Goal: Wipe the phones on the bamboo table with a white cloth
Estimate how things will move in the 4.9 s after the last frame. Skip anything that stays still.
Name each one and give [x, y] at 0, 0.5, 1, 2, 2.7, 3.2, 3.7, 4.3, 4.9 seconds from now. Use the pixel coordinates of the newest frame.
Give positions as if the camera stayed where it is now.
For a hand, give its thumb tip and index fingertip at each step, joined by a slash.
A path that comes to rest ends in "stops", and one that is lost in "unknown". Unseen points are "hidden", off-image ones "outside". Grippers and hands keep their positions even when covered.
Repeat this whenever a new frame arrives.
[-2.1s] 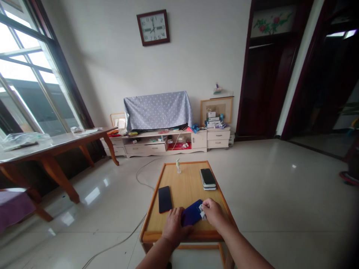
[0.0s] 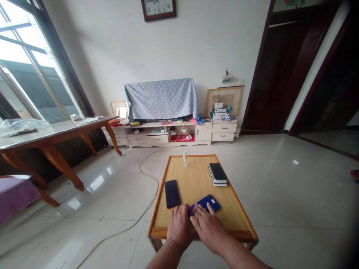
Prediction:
white cloth: [196, 207] hidden hidden [198, 210] [209, 206] [198, 207] [189, 209] [196, 201] [204, 200]
left hand: [193, 222]/[191, 212] [191, 219]/[189, 207] [191, 220]/[188, 204] [192, 223]/[189, 207] [194, 223]/[191, 209] [192, 222]/[190, 209] [192, 220]/[189, 208] [195, 224]/[188, 206] [195, 224]/[189, 210]
right hand: [193, 217]/[191, 209] [190, 215]/[187, 207] [191, 211]/[188, 203] [198, 220]/[194, 211] [205, 217]/[203, 209] [195, 216]/[194, 208] [192, 219]/[186, 211] [200, 209]/[193, 201] [205, 211]/[202, 199]

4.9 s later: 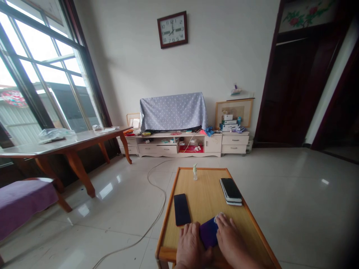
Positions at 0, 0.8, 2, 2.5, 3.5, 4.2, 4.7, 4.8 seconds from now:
white cloth: [217, 219] [224, 221] [207, 229] [219, 215] [221, 222] [228, 222] [224, 217] [221, 219]
right hand: [220, 232]/[215, 218] [219, 229]/[219, 223] [205, 247]/[202, 235] [216, 221]/[215, 213] [217, 236]/[218, 224] [222, 235]/[223, 225] [218, 226]/[221, 219] [215, 230]/[217, 220]

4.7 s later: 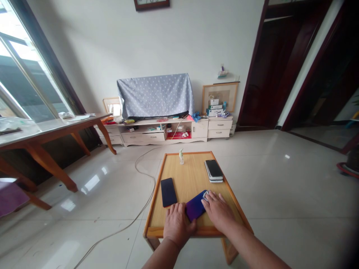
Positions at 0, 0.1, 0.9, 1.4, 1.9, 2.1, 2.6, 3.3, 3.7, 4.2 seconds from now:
white cloth: [206, 195] [203, 197] [196, 196] [204, 197] [200, 205] [197, 206] [198, 205] [207, 195] [197, 201] [195, 201]
right hand: [200, 204]/[203, 197] [197, 208]/[199, 199] [196, 201]/[194, 195] [201, 209]/[200, 200] [202, 208]/[199, 202] [191, 223]/[190, 210] [192, 220]/[193, 207] [199, 205]/[202, 198] [191, 214]/[192, 204] [189, 213]/[189, 204]

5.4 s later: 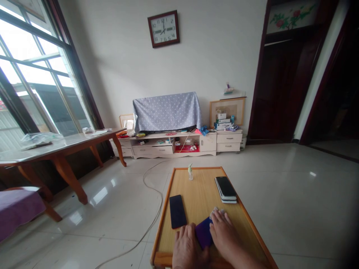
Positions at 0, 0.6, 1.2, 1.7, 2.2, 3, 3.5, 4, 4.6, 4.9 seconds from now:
blue-purple phone: [207, 232] [214, 226] [210, 228] [209, 227] [212, 227] [211, 227] [212, 225] [205, 233] [213, 226] [211, 228]
white cloth: [216, 214] [206, 229] [214, 221] [218, 219] [214, 224] [208, 222] [202, 222] [214, 218] [210, 223] [218, 215]
left hand: [205, 248]/[197, 228] [201, 247]/[198, 232] [204, 248]/[198, 234] [206, 248]/[198, 235] [204, 249]/[199, 236] [205, 246]/[199, 235] [201, 246]/[196, 229] [206, 249]/[198, 236] [206, 247]/[201, 229] [207, 247]/[201, 230]
right hand: [211, 226]/[210, 215] [202, 249]/[200, 233] [208, 239]/[206, 228] [211, 235]/[210, 226] [207, 245]/[208, 231] [206, 239]/[201, 231] [199, 239]/[192, 230] [210, 236]/[208, 222] [209, 238]/[207, 224] [214, 228]/[215, 218]

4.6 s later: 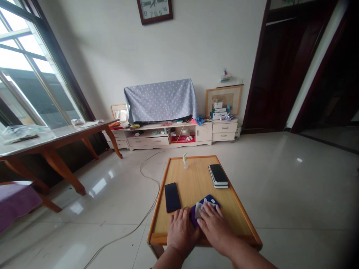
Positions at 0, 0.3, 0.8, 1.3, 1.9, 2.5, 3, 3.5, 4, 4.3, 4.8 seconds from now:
white cloth: [201, 206] [209, 199] [208, 198] [203, 197] [213, 205] [200, 215] [196, 214] [193, 209] [192, 204] [204, 199] [207, 205]
left hand: [197, 227]/[193, 212] [198, 228]/[193, 213] [197, 227]/[192, 212] [197, 227]/[192, 211] [197, 228]/[193, 214] [195, 230]/[192, 216] [192, 227]/[191, 216] [190, 223]/[190, 214] [195, 225]/[192, 213] [197, 227]/[192, 214] [197, 228]/[192, 213]
right hand: [200, 220]/[199, 208] [205, 211]/[207, 202] [203, 209]/[205, 199] [201, 204]/[200, 196] [209, 216]/[210, 205] [196, 231]/[195, 217] [192, 230]/[190, 219] [191, 225]/[187, 215] [192, 216]/[187, 207] [201, 211]/[199, 199] [207, 217]/[204, 206]

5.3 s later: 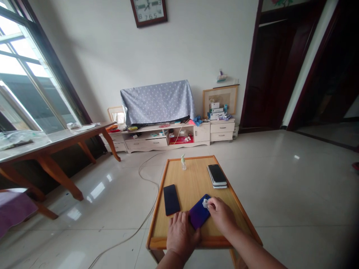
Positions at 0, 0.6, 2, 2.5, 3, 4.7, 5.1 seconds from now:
blue-purple phone: [200, 211] [200, 212] [199, 212] [201, 212] [201, 210] [209, 206] [199, 197]
white cloth: [206, 203] [207, 199] [209, 195] [210, 199] [214, 200] [214, 214] [210, 219]
left hand: [197, 230]/[192, 217] [196, 230]/[191, 216] [196, 230]/[190, 214] [196, 230]/[191, 215] [197, 229]/[191, 215] [205, 222]/[199, 221] [193, 204]/[192, 213]
right hand: [210, 205]/[208, 206] [204, 208]/[203, 204] [203, 210]/[203, 201] [205, 214]/[204, 205] [206, 214]/[207, 206] [214, 231]/[208, 221] [217, 208]/[214, 209]

